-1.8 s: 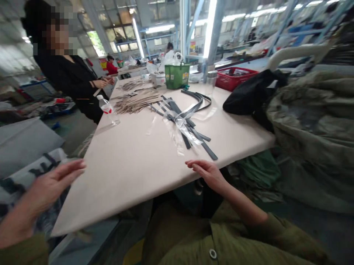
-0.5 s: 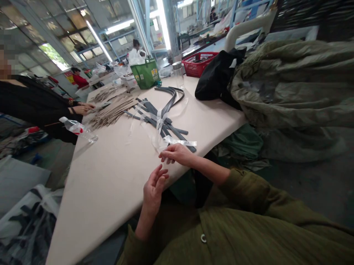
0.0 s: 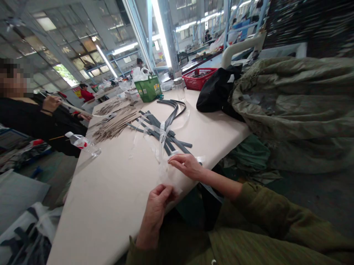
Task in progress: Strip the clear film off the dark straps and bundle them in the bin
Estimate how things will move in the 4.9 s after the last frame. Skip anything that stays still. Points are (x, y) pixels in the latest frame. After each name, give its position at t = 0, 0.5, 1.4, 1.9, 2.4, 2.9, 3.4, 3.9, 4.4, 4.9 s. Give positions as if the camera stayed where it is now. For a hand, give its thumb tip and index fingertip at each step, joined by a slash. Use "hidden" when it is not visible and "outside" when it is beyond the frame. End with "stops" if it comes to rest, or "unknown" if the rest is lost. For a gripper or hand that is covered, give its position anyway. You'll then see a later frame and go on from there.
dark strap: (169, 138) (169, 138) (169, 138) (169, 138) (173, 141) (185, 152) (207, 188) (228, 208) (224, 200) (216, 184)
dark strap: hidden hidden hidden hidden (175, 142) (189, 154) (216, 195) (239, 216) (228, 202) (231, 196)
dark strap: hidden hidden hidden hidden (176, 144) (192, 156) (219, 197) (242, 219) (230, 204) (234, 199)
clear film sleeve: (173, 171) (160, 172) (125, 192) (127, 184) (129, 175) (126, 192) (133, 200) (137, 205) (154, 201) (156, 180)
left hand: (172, 186)/(172, 190) (112, 188)/(112, 185) (45, 228)/(40, 217) unknown
right hand: (170, 162)/(169, 165) (184, 167)/(188, 166) (162, 164)/(158, 165) (157, 147)/(155, 138) (177, 149)/(178, 146) (191, 162)/(190, 162) (259, 232)/(249, 233) (242, 207)/(228, 202) (191, 180)/(188, 184) (204, 180)/(203, 187)

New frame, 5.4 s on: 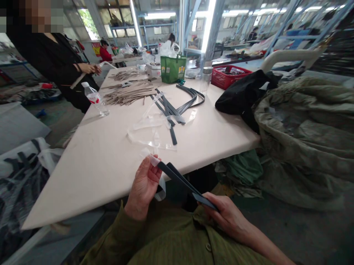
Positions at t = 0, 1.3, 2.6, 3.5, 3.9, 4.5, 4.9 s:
dark strap: (202, 199) (175, 195) (185, 199) (181, 196) (179, 201) (167, 189) (165, 225)
dark strap: (210, 205) (192, 194) (197, 200) (190, 190) (174, 187) (178, 193) (206, 209)
dark strap: (213, 206) (199, 194) (205, 204) (196, 189) (190, 190) (190, 190) (210, 205)
clear film sleeve: (155, 158) (139, 168) (163, 172) (160, 165) (156, 165) (156, 170) (159, 219)
left hand: (148, 159)/(150, 156) (142, 172)/(143, 170) (184, 199)/(185, 194) (180, 191)/(181, 190) (165, 177)/(164, 179) (165, 180)/(170, 177) (124, 138)/(127, 135)
right hand: (205, 207)/(202, 211) (190, 197)/(194, 205) (198, 208)/(199, 211) (187, 188)/(193, 195) (184, 195)/(178, 186) (182, 197)/(180, 197) (207, 227)/(198, 227)

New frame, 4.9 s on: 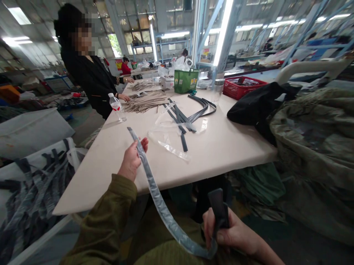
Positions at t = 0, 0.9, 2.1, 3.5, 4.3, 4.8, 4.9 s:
dark strap: (174, 230) (178, 213) (166, 234) (17, 196) hidden hidden hidden
dark strap: (217, 217) (204, 164) (213, 160) (208, 171) (190, 191) (202, 206) (205, 198)
dark strap: (221, 213) (214, 169) (221, 166) (208, 166) (196, 195) (210, 198) (215, 193)
clear film sleeve: (169, 222) (178, 213) (166, 234) (17, 196) hidden hidden hidden
left hand: (140, 142)/(143, 139) (195, 188)/(197, 188) (188, 197)/(188, 202) (15, 162)/(10, 158) (179, 173)/(179, 171) (190, 168)/(186, 159) (191, 176)/(188, 163)
right hand: (218, 235)/(208, 236) (200, 171)/(194, 168) (205, 169)/(203, 173) (197, 177)/(195, 183) (190, 193)/(185, 201) (206, 202)/(204, 214) (210, 194)/(208, 206)

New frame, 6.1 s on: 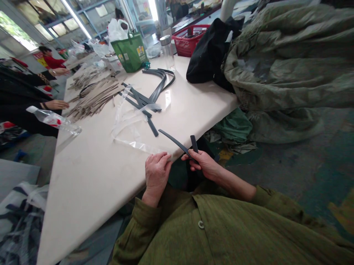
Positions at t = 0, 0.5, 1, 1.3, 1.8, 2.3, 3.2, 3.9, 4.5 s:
dark strap: (188, 153) (185, 153) (185, 153) (185, 151) (186, 154) (159, 166) (190, 163) (199, 171) (204, 177)
dark strap: (195, 146) (192, 147) (191, 147) (192, 145) (193, 147) (163, 157) (203, 162) (213, 172) (219, 176)
clear film sleeve: (133, 144) (133, 144) (133, 144) (133, 144) (141, 144) (140, 146) (133, 140) (136, 145) (130, 148)
left hand: (170, 160)/(170, 156) (107, 157)/(98, 153) (81, 158)/(78, 162) (96, 151)/(101, 156) (168, 160)/(171, 160) (164, 178)/(169, 178) (151, 157)/(152, 160) (159, 157)/(160, 158) (179, 167)/(180, 168)
right hand: (186, 149)/(184, 156) (185, 150)/(183, 160) (183, 150)/(182, 160) (185, 149)/(183, 157) (186, 150)/(184, 157) (155, 166)/(162, 169) (192, 164)/(193, 168) (204, 173)/(205, 175) (207, 177)/(213, 187)

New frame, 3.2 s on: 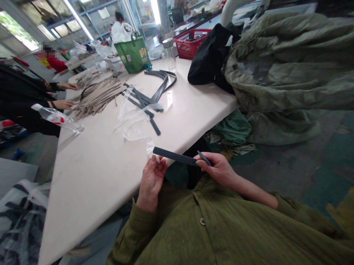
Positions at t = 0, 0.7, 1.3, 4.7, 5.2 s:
dark strap: (194, 161) (202, 169) (207, 175) hidden (150, 177)
dark strap: (206, 160) (215, 170) (221, 174) hidden hidden
clear film sleeve: (138, 138) (140, 143) (136, 145) hidden (147, 174)
left hand: (156, 154)/(156, 158) (164, 154)/(164, 156) (182, 165)/(183, 166) unknown
right hand: (195, 162)/(196, 166) (207, 170)/(208, 174) (210, 175)/(215, 185) unknown

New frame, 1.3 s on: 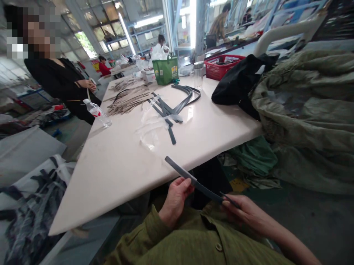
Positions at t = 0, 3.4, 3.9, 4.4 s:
dark strap: (216, 197) hidden (158, 183) (150, 188)
dark strap: (232, 202) hidden hidden (215, 155)
clear film sleeve: (152, 149) hidden (154, 179) (152, 188)

